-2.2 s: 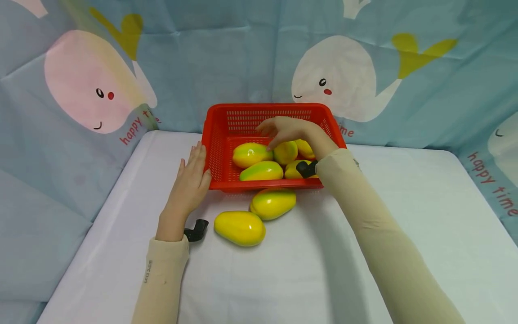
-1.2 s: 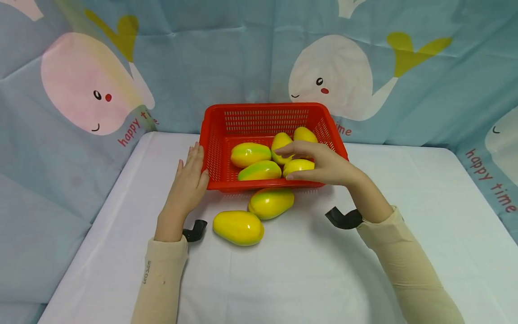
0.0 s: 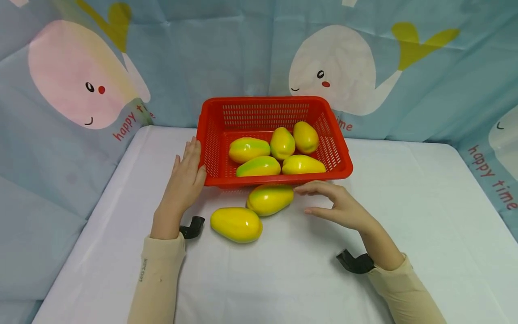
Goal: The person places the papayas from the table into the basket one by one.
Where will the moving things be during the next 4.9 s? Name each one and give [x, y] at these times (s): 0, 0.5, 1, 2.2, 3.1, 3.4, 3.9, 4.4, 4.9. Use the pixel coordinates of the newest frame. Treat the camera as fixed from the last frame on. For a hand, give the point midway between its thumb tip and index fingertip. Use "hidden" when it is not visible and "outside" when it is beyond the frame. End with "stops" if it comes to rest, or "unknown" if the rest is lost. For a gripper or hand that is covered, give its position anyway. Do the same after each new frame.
yellow-green papaya: [270, 200] [270, 200] [270, 200] [268, 198] [283, 204] stops
right hand: [297, 202] [293, 202] [289, 198] [275, 198] [279, 203] [279, 205] stops

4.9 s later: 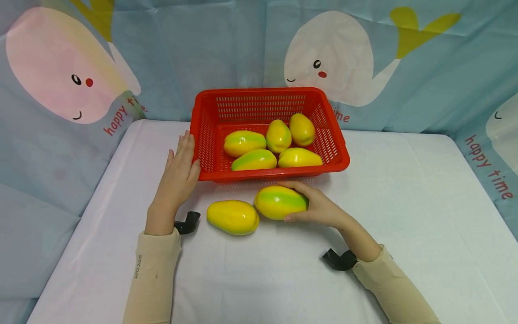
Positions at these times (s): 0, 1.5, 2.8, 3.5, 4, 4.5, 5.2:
yellow-green papaya: [281, 202] [279, 187] [273, 139] [261, 142] [262, 150] stops
right hand: [275, 203] [275, 187] [268, 136] [257, 137] [260, 142] [264, 140] [269, 159]

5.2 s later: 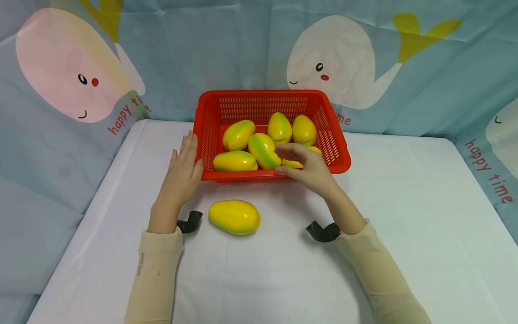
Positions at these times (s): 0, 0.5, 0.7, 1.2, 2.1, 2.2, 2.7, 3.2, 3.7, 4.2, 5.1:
right hand: [271, 159] [260, 186] [254, 193] [241, 209] [237, 216] stops

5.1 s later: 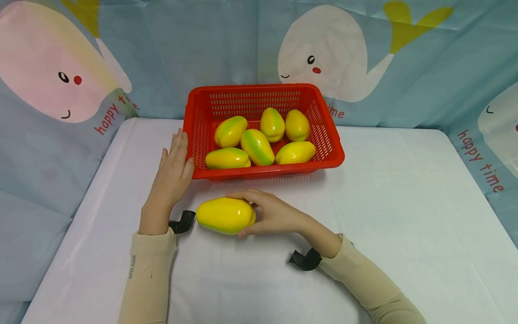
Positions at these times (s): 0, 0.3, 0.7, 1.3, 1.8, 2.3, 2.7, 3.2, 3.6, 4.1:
yellow papaya: [226, 216] [228, 211] [232, 202] [241, 190] [268, 160] [284, 147] [289, 131] [283, 128] [279, 131] [273, 131]
right hand: [227, 217] [229, 213] [236, 205] [246, 193] [273, 163] [290, 148] [294, 133] [285, 127] [280, 130] [274, 130]

